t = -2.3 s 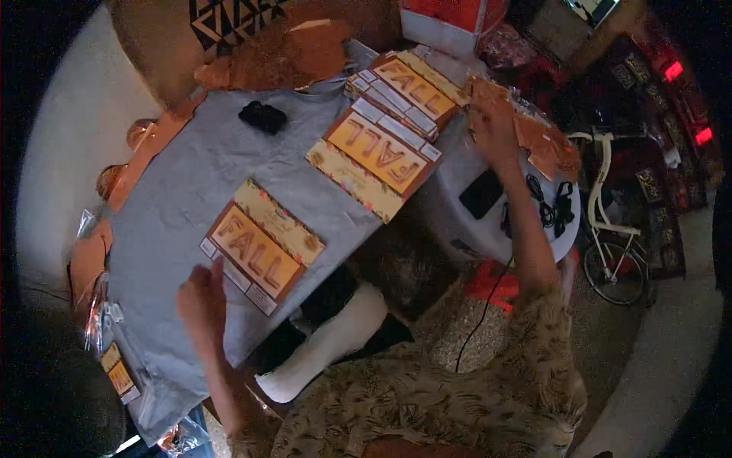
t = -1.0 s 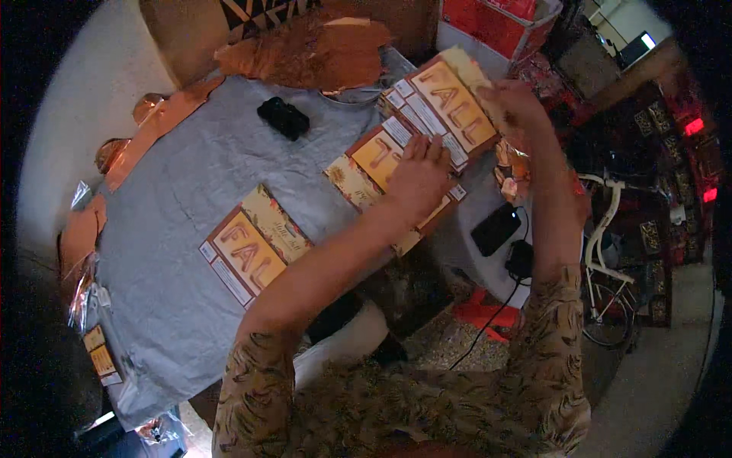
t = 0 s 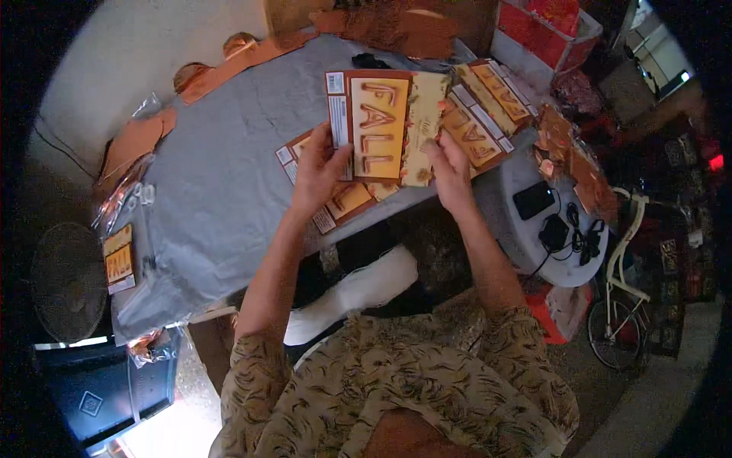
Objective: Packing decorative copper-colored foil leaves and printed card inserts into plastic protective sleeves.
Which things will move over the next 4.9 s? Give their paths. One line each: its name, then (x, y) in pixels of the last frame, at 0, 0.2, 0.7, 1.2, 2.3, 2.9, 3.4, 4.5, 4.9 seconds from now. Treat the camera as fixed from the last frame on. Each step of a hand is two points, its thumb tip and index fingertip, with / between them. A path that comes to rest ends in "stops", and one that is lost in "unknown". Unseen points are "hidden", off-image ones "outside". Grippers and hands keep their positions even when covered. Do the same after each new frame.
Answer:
FALL printed card packet: (384, 128) (392, 145) (431, 210) (456, 234) (442, 221) (456, 197) (474, 187) (381, 163) (327, 158)
FALL printed card packet: (332, 189) (332, 189) (332, 189) (332, 189) (332, 189) (332, 189) (332, 189) (384, 134) (321, 124)
left hand: (350, 148)/(343, 119) (359, 166)/(357, 136) (403, 231)/(410, 202) (431, 246)/(443, 225) (417, 235)/(423, 199) (431, 227)/(435, 196) (452, 233)/(446, 197) (310, 154)/(315, 135) (208, 174)/(256, 153)
right hand: (430, 144)/(424, 129) (446, 160)/(438, 149) (465, 217)/(458, 203) (482, 236)/(477, 216) (494, 231)/(481, 214) (489, 250)/(482, 237) (475, 237)/(485, 217) (419, 201)/(416, 177) (386, 159)/(381, 141)

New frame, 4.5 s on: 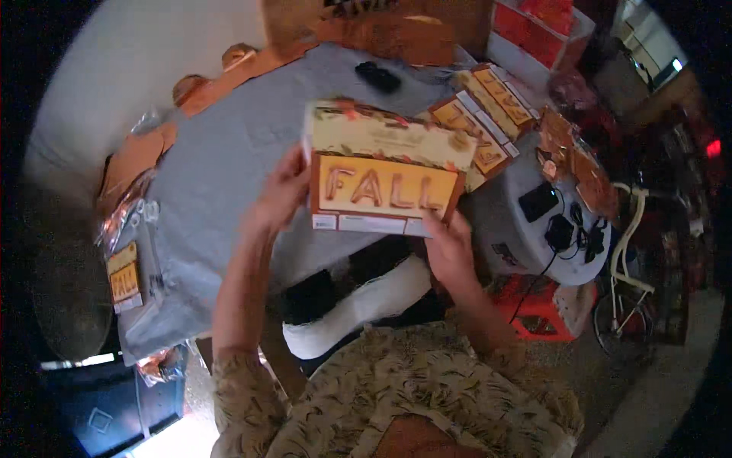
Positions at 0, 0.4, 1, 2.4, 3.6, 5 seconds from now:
FALL printed card packet: (387, 175) (332, 173) (317, 169) (322, 174) (322, 174) (336, 177)
FALL printed card packet: (389, 147) (326, 138) (320, 162) (318, 181) (318, 181) (335, 182)
FALL printed card packet: (499, 100) (499, 100) (499, 100) (488, 94) (497, 68) (282, 179)
left hand: (316, 170)/(320, 150) (213, 195)/(261, 171) (290, 173)/(284, 153) (470, 116)/(468, 116) (467, 83)/(459, 71) (256, 190)/(274, 179)
right hand: (428, 212)/(424, 188) (394, 172)/(387, 154) (419, 141)/(417, 120) (505, 93)/(513, 92) (524, 67)/(521, 68) (347, 161)/(347, 157)

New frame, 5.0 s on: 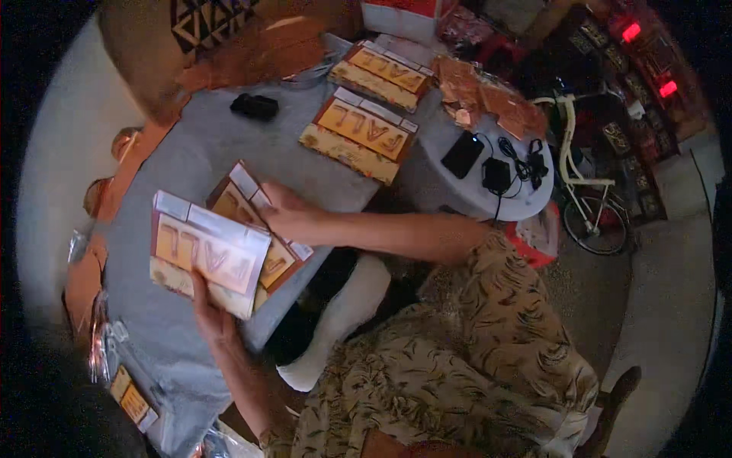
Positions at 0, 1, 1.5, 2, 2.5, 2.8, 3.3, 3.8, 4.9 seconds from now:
FALL printed card packet: (256, 224) (246, 215) (238, 238) (253, 224) (424, 201) (457, 199) (470, 205) (466, 205) (394, 75)
FALL printed card packet: (258, 229) (252, 216) (246, 228) (262, 200) (422, 194) (455, 197) (469, 204) (465, 204) (396, 75)
FALL printed card packet: (208, 254) (225, 224) (223, 254) (243, 251) (424, 203) (457, 200) (471, 206) (466, 205) (394, 75)
left hand: (192, 273)/(204, 252) (210, 266)/(205, 259) (230, 253)/(206, 234) (219, 270)/(216, 235) (384, 220)/(386, 209) (414, 216)/(417, 206) (434, 216)/(434, 206) (417, 218)/(419, 210) (296, 354)/(317, 355)
right hand: (257, 210)/(256, 204) (423, 55)/(418, 49) (268, 211)/(256, 191) (305, 184)/(292, 172) (458, 200)/(452, 185) (484, 208)/(482, 196) (495, 216)/(492, 203) (491, 216)/(487, 203) (422, 58)/(416, 53)

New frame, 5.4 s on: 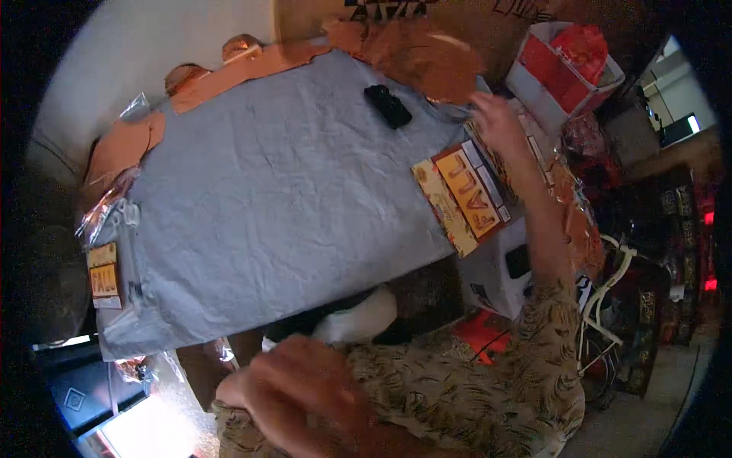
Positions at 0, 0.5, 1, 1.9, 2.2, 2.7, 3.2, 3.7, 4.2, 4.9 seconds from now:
V-shaped copper foil balloon: (414, 60) (414, 60) (426, 59) (268, 186) (258, 198) (219, 203) (192, 198) stops
left hand: (343, 435)/(348, 430) (328, 253)/(333, 237) (339, 202)/(346, 198) (208, 144)/(212, 137) (191, 160)/(180, 151) (144, 157)/(144, 147) (145, 145)/(142, 147) (129, 159)/(126, 145) (143, 160)/(142, 151) (135, 149)/(132, 147)
right hand: (486, 118)/(482, 99) (466, 97)/(467, 91) (460, 70)/(466, 72) (280, 271)/(272, 260) (266, 235)/(245, 201) (252, 248)/(237, 210) (161, 130)/(156, 108) (148, 136)/(150, 130) (149, 133)/(151, 124) (149, 129)/(152, 127)

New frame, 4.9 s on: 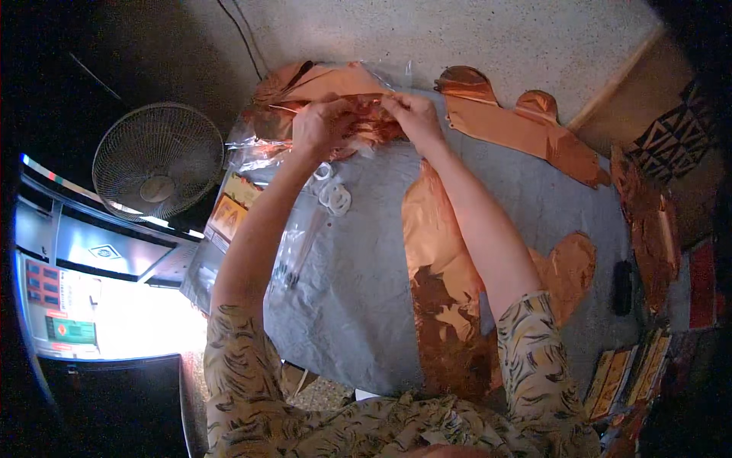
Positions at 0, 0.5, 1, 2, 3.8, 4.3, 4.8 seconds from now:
V-shaped copper foil balloon: (463, 292) (463, 292) (463, 292) (463, 292) (473, 289) (464, 305) (435, 293)
broad copper foil leaf: (341, 101) (335, 104) (338, 100) (332, 103) (537, 281) (528, 289) (505, 304)
left hand: (353, 118)/(349, 113) (355, 124)/(350, 118) (361, 99)/(357, 94) (337, 120)/(337, 102) (327, 56)/(318, 46) (476, 269)/(474, 248) (444, 277)/(442, 243)
right hand: (379, 105)/(381, 104) (384, 104)/(381, 102) (377, 109)/(373, 101) (376, 97)/(379, 92) (485, 370)/(491, 360) (481, 363)/(482, 352) (474, 368)/(479, 342)

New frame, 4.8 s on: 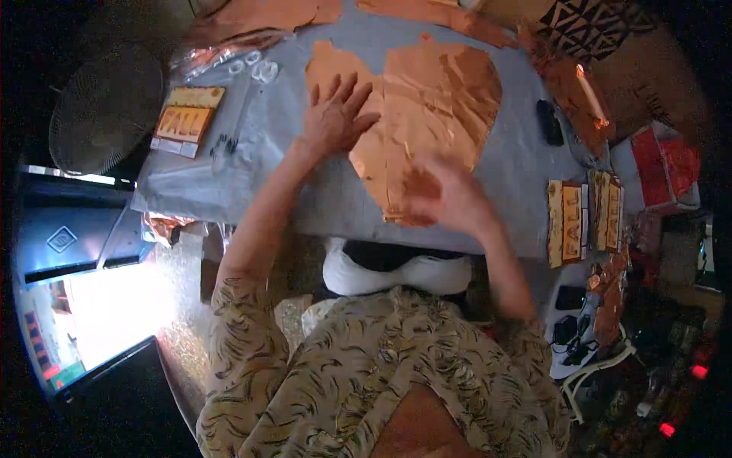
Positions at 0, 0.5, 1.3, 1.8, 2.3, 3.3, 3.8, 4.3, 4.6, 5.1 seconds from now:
F-shaped copper foil balloon: (435, 14) (435, 14) (435, 14) (435, 14) (435, 14) (441, 10) (438, 8) (430, 5) outside outside
left hand: (372, 115)/(366, 88) (379, 112)/(373, 78) (378, 111)/(368, 77) (383, 106)/(378, 73) (432, 86)/(438, 65) (451, 28)/(446, 24) (449, 21)/(440, 15) (448, 3)/(445, 6) outside unknown
right hand: (418, 184)/(417, 159) (422, 153)/(430, 119) (418, 150)/(426, 112) (418, 154)/(427, 116) (417, 152)/(431, 116) (443, 77)/(449, 57) (462, 37)/(466, 21) (445, 39)/(455, 27) (452, 34)/(462, 22) (445, 38)/(457, 23)

